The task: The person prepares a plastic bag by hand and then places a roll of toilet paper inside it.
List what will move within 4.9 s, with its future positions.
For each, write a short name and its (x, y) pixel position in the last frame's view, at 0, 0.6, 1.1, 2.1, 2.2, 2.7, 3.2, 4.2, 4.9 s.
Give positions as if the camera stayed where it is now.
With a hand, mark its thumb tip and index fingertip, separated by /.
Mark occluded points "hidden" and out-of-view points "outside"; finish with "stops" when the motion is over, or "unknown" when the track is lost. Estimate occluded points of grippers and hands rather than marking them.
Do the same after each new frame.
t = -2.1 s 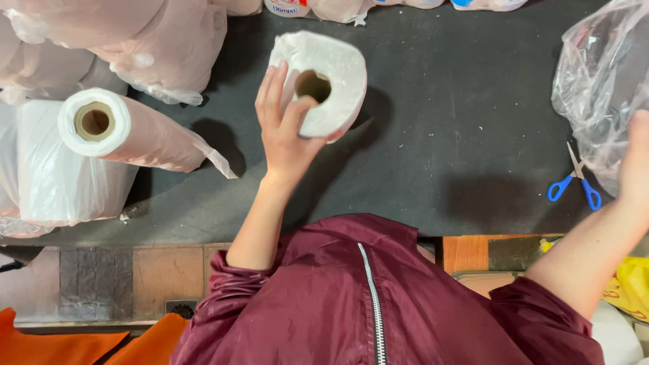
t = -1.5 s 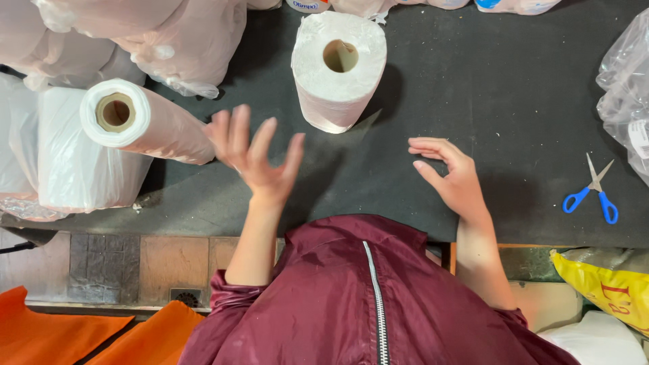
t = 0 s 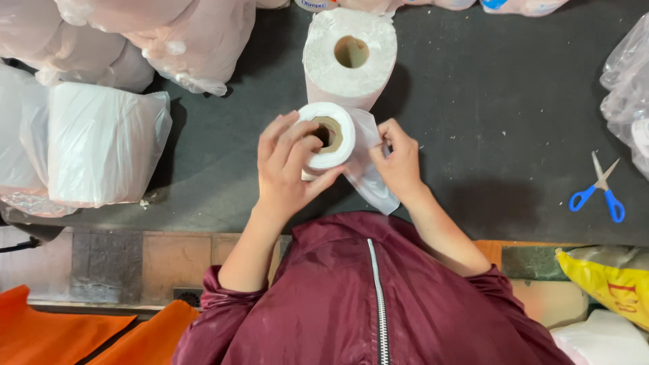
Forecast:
roll of plastic bags: (324, 140) (308, 156) (284, 171) (259, 168) stops
translucent plastic bag: (369, 167) (458, 138) (461, 129) (436, 149) (435, 149) (445, 135) (444, 152) (423, 139) (426, 136)
left hand: (348, 169)/(321, 146) (323, 214)/(294, 162) (311, 184)/(276, 174) (358, 150)/(365, 135) (361, 142)/(358, 143) (364, 138)/(355, 144) (360, 141)/(355, 148) (354, 139)/(351, 143) (357, 166)/(360, 165)
right hand: (378, 142)/(379, 142) (507, 117)/(516, 120) (509, 147)/(539, 101) (415, 145)/(425, 154) (411, 148)/(418, 145) (364, 153)/(373, 167) (362, 145)/(367, 150) (365, 188)/(364, 158) (371, 168)/(385, 174)

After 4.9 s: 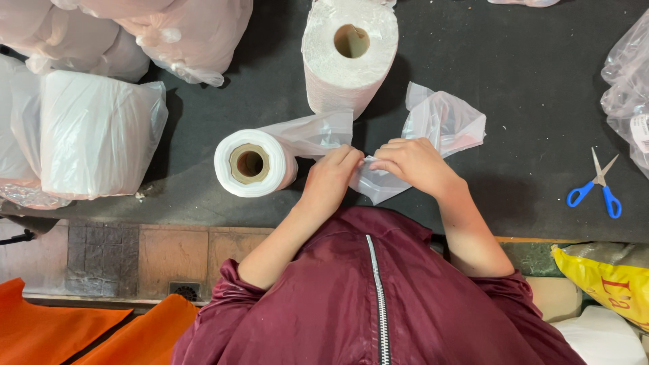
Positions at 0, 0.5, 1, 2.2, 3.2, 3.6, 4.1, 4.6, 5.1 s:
white toilet paper roll: (349, 56) (349, 56) (349, 56) (349, 56) (349, 56) (349, 56) (352, 58) (389, 96) (394, 92)
roll of plastic bags: (257, 163) (257, 163) (257, 163) (218, 143) (154, 113) stops
translucent plastic bag: (428, 132) (431, 131) (436, 129) (446, 122) (429, 110) (404, 110) (334, 165) (295, 161) (290, 155)
left hand: (358, 162)/(361, 161) (340, 152)/(341, 156) (353, 172)/(345, 173) (268, 146)/(185, 144) (380, 183)/(377, 169) (292, 150)/(297, 150) (266, 159)/(263, 163) (246, 116)/(252, 116) (274, 133)/(272, 128)
right hand: (372, 164)/(386, 169) (378, 161)/(380, 169) (373, 170)/(382, 167) (396, 150)/(391, 141) (475, 102)/(467, 75) (495, 101)/(511, 92) (350, 102)/(348, 45) (378, 147)/(380, 117) (309, 161)/(315, 132)

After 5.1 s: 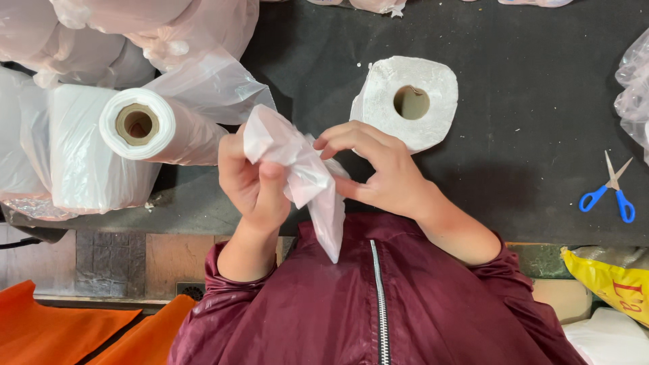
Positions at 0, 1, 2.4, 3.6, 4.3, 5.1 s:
translucent plastic bag: (302, 172) (346, 168) (290, 92) (295, 112) (296, 133) (304, 134)
left hand: (287, 152)/(284, 145) (339, 113)/(351, 127) (282, 122)/(310, 106) (342, 146)/(328, 135) (328, 139)/(337, 136) (332, 141)/(337, 142)
right hand: (321, 177)/(326, 147) (361, 122)/(358, 122) (317, 136)/(335, 84) (341, 134)/(330, 142) (338, 139)/(329, 155) (338, 138)/(338, 155)

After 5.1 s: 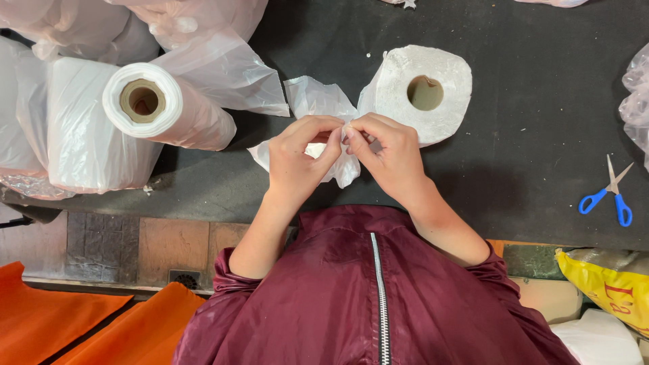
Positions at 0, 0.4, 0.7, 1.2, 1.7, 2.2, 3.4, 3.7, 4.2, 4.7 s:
left hand: (341, 131)/(346, 131) (339, 132)/(341, 136) (347, 136)/(349, 130) (347, 135)/(350, 129) (343, 135)/(349, 131) (332, 127)/(345, 126) (348, 150)/(349, 143) (323, 144)/(324, 143) (341, 137)/(337, 149) (320, 134)/(318, 144)
right hand: (347, 128)/(346, 145) (347, 129)/(344, 144) (352, 127)/(348, 143) (354, 131)/(348, 141) (364, 127)/(348, 132) (347, 129)/(363, 125) (353, 140)/(355, 143) (370, 125)/(374, 134) (354, 146)/(359, 152) (355, 162)/(369, 131)

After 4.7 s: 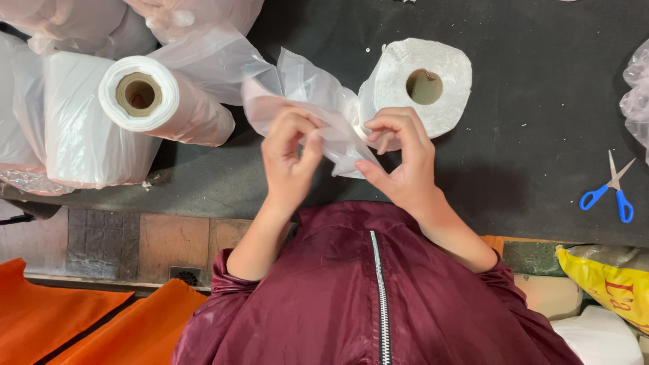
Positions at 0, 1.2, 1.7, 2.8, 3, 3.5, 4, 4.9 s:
translucent plastic bag: (312, 114) (346, 109) (333, 108) (353, 91) (364, 88) (341, 119) (359, 89) (369, 95)
left hand: (321, 130)/(318, 139) (264, 104)/(270, 107) (351, 148)/(336, 140) (254, 89)/(265, 95) (308, 127)/(284, 114) (267, 82)/(266, 92) (276, 95)/(268, 58) (304, 112)/(304, 113)
right hand: (355, 158)/(370, 127) (434, 110)/(433, 146) (372, 104)/(362, 110) (456, 30)/(472, 41) (463, 39)/(474, 44) (386, 123)/(400, 81) (469, 65)/(467, 38) (449, 63)/(450, 55)

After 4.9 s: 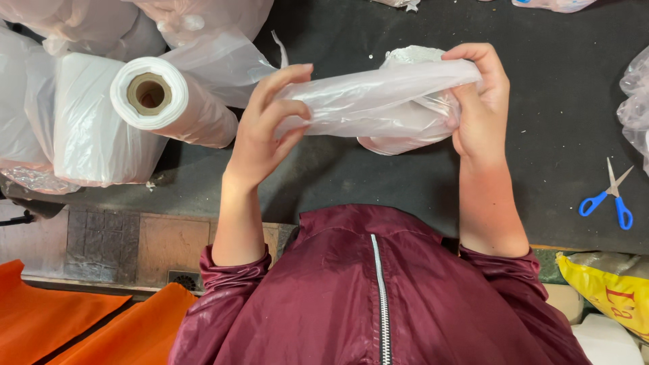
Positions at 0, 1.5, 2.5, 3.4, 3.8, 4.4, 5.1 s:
white toilet paper roll: (416, 101) (418, 157) (401, 118) (377, 128) (372, 109) stops
translucent plastic bag: (370, 99) (369, 94) (362, 84) (366, 69) (364, 73) (367, 81) (369, 81)
left hand: (307, 115)/(306, 116) (362, 115)/(372, 87) (391, 173)/(400, 166) (367, 142)/(350, 92) (329, 130)/(321, 123) (346, 131)/(341, 127) (333, 143)/(330, 145)
right hand: (447, 70)/(448, 62) (466, 153)/(471, 138) (425, 141)/(431, 124) (407, 112)/(465, 59) (396, 113)/(395, 107) (413, 130)/(412, 123) (412, 149)/(409, 148)

